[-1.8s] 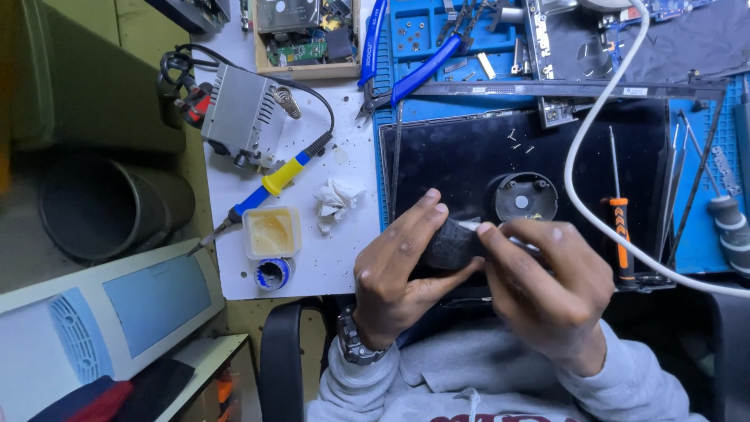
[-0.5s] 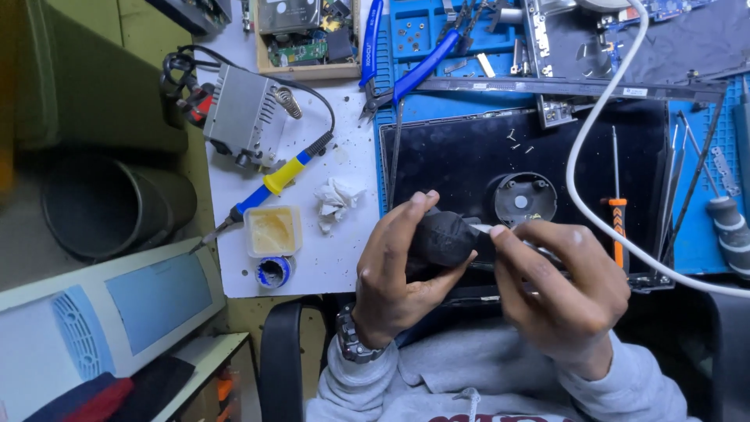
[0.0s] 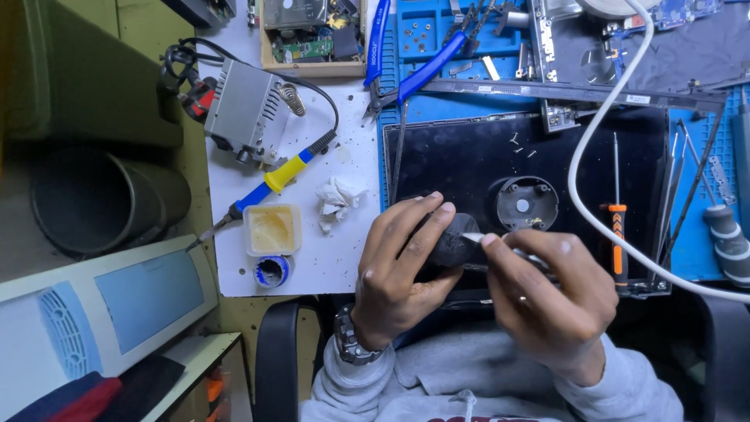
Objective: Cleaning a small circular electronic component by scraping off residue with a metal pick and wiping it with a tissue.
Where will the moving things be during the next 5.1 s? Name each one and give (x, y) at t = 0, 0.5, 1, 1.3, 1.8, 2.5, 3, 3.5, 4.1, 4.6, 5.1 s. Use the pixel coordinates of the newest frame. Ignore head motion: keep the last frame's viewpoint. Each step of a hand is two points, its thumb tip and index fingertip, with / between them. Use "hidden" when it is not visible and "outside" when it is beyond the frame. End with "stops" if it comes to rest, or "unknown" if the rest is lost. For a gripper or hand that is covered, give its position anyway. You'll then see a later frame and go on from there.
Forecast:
metal pick with pointed blade: (479, 238) (482, 221) (479, 241) (478, 240) (481, 230) (481, 236) (492, 229) (486, 216) (485, 219) (478, 234) (483, 226)
left hand: (463, 245)/(450, 209) (456, 242)/(451, 211) (459, 241)/(451, 210) (458, 243)/(448, 210) (455, 245)/(443, 212) (458, 243)/(452, 211) (459, 240)/(452, 210) (460, 241)/(452, 211) (461, 239)/(450, 209) (465, 240)/(449, 209) (459, 238)/(431, 198)
right hand: (500, 242)/(489, 239) (501, 224)/(489, 223) (500, 247)/(488, 241) (496, 245)/(486, 240) (496, 235)/(490, 231) (501, 246)/(490, 237) (510, 234)/(501, 228) (510, 222)/(495, 217) (507, 225)/(494, 218) (498, 239)/(488, 234) (503, 233)/(492, 230)

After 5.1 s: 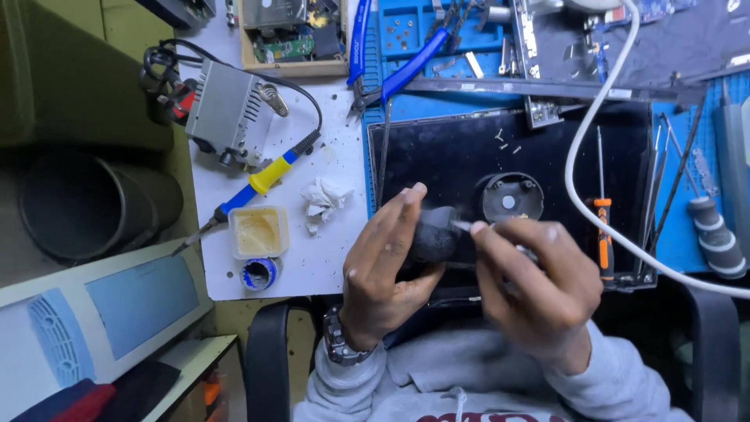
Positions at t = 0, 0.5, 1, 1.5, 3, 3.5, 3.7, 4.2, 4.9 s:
metal pick with pointed blade: (468, 226) (456, 239) (460, 229) (463, 228) (471, 211) (470, 240) (476, 218) (471, 220) (470, 213)
left hand: (446, 239)/(414, 199) (431, 250)/(424, 201) (459, 243)/(405, 197) (455, 248)/(414, 219) (461, 248)/(423, 224) (464, 247)/(422, 223) stops
right hand: (487, 233)/(476, 230) (476, 244)/(464, 239) (479, 229)/(467, 229) (481, 232)/(469, 229) (493, 222)/(480, 212) (489, 251)/(480, 238) (495, 228)/(487, 221) (490, 232)/(481, 222) (489, 228)/(481, 215)

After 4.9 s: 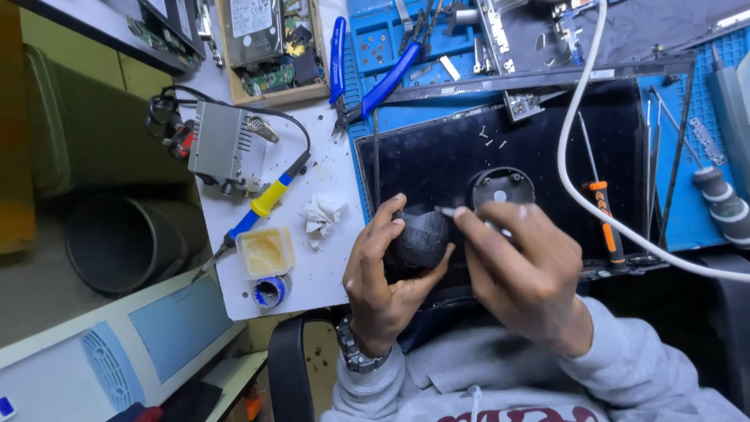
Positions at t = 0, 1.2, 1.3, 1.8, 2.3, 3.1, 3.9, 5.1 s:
metal pick with pointed blade: (451, 212) (439, 232) (445, 213) (440, 225) (444, 238) (451, 232) (452, 233) (443, 238)
right hand: (472, 225)/(462, 213) (470, 239)/(449, 235) (472, 216)/(455, 213) (466, 233)/(448, 225) (473, 246)/(453, 239) (472, 239)/(461, 234) (472, 242)/(461, 232) (463, 241)/(448, 236)

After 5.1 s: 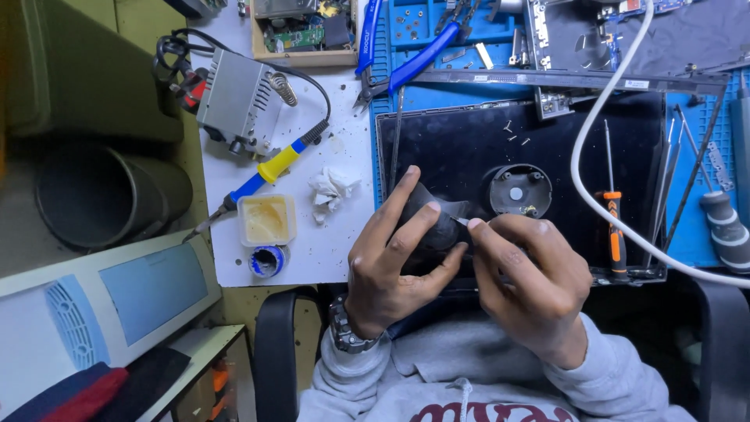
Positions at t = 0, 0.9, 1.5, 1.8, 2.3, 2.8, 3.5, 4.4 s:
metal pick with pointed blade: (466, 223) (474, 200) (475, 218) (474, 216) (470, 213) (471, 211) (476, 222) (478, 200)
left hand: (465, 240)/(435, 210) (462, 235)/(418, 207) (464, 236)/(415, 207) (464, 238)/(406, 210) (460, 238)/(402, 216) (461, 237)/(404, 213) (466, 236)/(430, 208) (465, 233)/(415, 203)
right hand: (485, 228)/(474, 221) (494, 207)/(483, 201) (495, 219)/(486, 212) (493, 222)/(483, 217) (493, 221)/(478, 214) (492, 217)/(480, 213) (495, 231)/(486, 224) (505, 208)/(489, 203)

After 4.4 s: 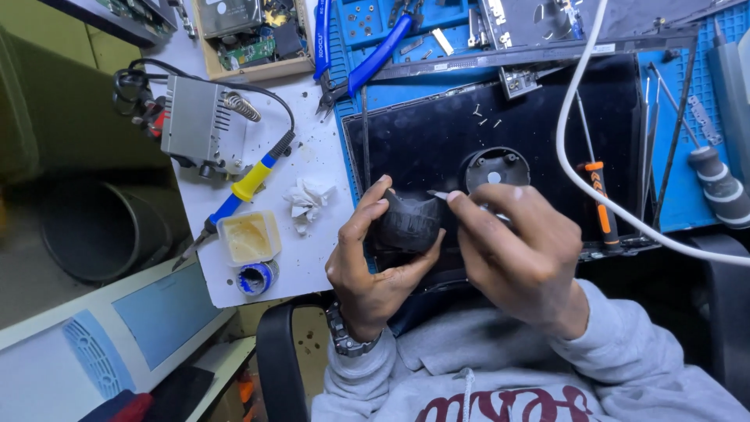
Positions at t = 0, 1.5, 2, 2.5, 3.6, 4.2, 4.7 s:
metal pick with pointed blade: (445, 196) (435, 218) (432, 223) (431, 228) (431, 231) (432, 220) (429, 228)
left hand: (441, 228)/(383, 206) (436, 233)/(384, 208) (436, 234)/(384, 212) (436, 238)/(388, 214) stops
right hand: (473, 200)/(455, 197) (462, 222)/(442, 216) (468, 228)/(440, 223) (459, 234)/(438, 226) (457, 240)/(439, 229) (459, 227)/(439, 220) (455, 238)/(437, 227)

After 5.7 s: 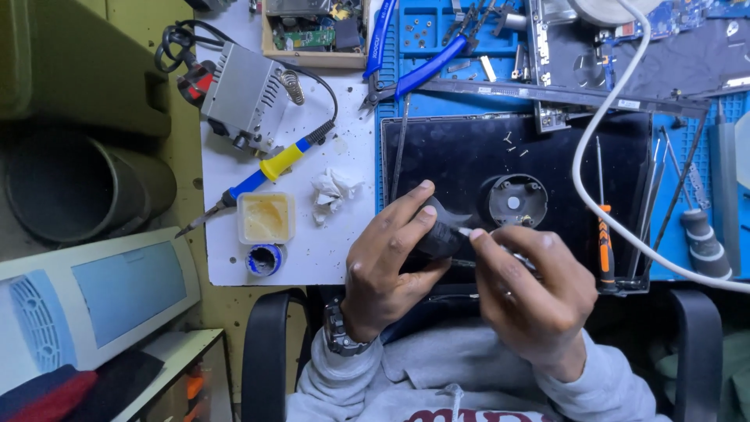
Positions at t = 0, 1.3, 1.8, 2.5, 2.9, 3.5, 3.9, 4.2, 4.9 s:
metal pick with pointed blade: (468, 232) (471, 230) (479, 226) (477, 213) (471, 226) (473, 221) (472, 229) (466, 232) (473, 217)
left hand: (453, 243)/(434, 214) (453, 240)/(432, 211) (456, 239)/(437, 208) (453, 237)/(434, 208) (449, 236)/(438, 210) (442, 239)/(444, 207) (438, 238)/(440, 220) stops
right hand: (488, 240)/(476, 234) (489, 239)/(480, 231) (498, 233)/(489, 228) (501, 220)/(486, 214) (491, 232)/(479, 225) (495, 230)/(482, 220) (490, 237)/(483, 230) (489, 236)/(479, 229) (493, 223)/(483, 217)

